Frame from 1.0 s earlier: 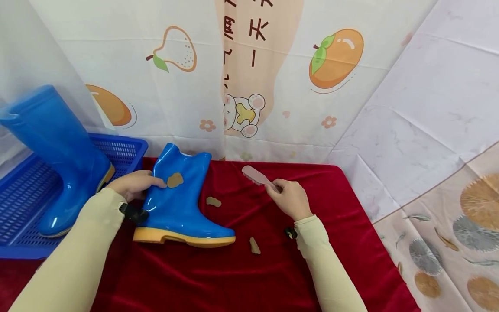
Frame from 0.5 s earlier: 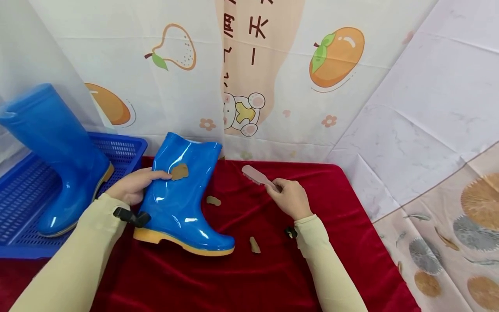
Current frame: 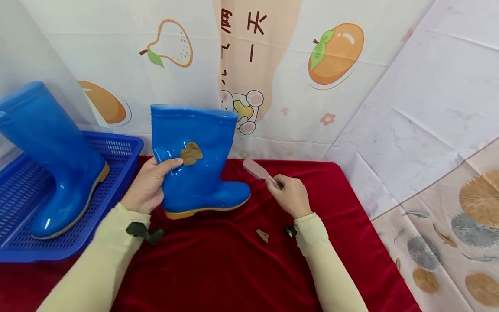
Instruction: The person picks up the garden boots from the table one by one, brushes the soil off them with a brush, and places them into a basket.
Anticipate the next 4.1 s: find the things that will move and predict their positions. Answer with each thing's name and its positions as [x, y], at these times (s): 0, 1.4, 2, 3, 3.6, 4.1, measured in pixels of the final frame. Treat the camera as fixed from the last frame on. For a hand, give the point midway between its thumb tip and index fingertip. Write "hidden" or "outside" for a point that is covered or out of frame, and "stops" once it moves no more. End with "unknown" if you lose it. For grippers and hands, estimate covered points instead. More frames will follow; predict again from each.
pink brush: [261, 173] [258, 171] [258, 168] [203, 169] [206, 169] [206, 167]
brown clump of soil: [191, 154] [191, 165] [189, 162] hidden [190, 156] hidden
left hand: [177, 154] [165, 161] [165, 164] [162, 165] [158, 162] [155, 160]
right hand: [268, 185] [265, 183] [262, 176] [213, 176] [214, 175] [215, 173]

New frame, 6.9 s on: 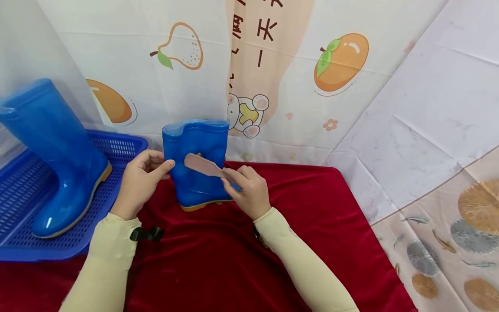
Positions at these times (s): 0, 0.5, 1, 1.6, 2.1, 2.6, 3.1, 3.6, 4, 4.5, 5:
pink brush: [211, 170] [218, 173] [216, 174] [214, 175] [214, 172] [221, 180] [218, 181] [222, 186] [224, 190] [226, 194] [251, 164]
brown clump of soil: [198, 156] [200, 158] [200, 158] [201, 158] [203, 158] [205, 164] [203, 165] [202, 168] [207, 173] [223, 209] [223, 209]
right hand: [220, 175] [226, 179] [225, 181] [223, 182] [222, 179] [229, 187] [227, 188] [230, 193] [232, 197] [233, 200] [257, 175]

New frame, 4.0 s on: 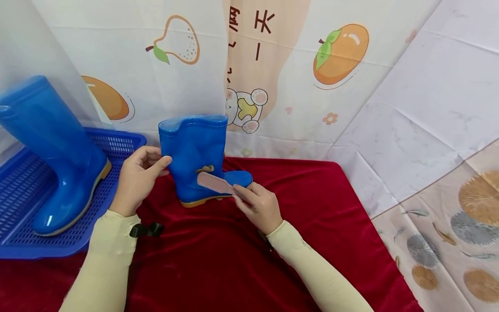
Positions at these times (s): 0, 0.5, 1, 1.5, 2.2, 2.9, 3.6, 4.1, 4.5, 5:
blue rubber boot: [199, 163] [199, 163] [199, 164] [200, 164] [200, 164] [199, 165] [209, 158] [215, 172] stops
pink brush: [223, 186] [226, 190] [250, 160] [253, 152] [265, 156] [273, 153] [279, 151] [278, 149] [276, 151] [273, 151]
brown clump of soil: [206, 170] [223, 206] stops
left hand: [163, 156] [163, 156] [163, 156] [164, 156] [164, 154] [178, 163] [185, 151] [197, 149] [187, 158] [185, 169]
right hand: [231, 194] [233, 196] [256, 170] [260, 164] [272, 166] [279, 163] [285, 161] [284, 161] [282, 162] [279, 162]

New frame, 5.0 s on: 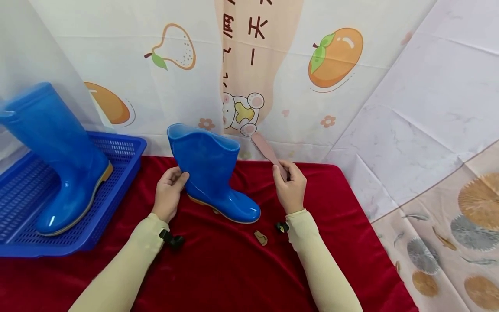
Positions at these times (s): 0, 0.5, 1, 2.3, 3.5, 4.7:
pink brush: [268, 153] [270, 153] [266, 155] [268, 153] [257, 158] [227, 171]
left hand: [182, 171] [184, 152] [185, 161] [194, 161] [192, 164] [193, 166]
right hand: [274, 164] [276, 164] [273, 165] [274, 164] [264, 168] [237, 177]

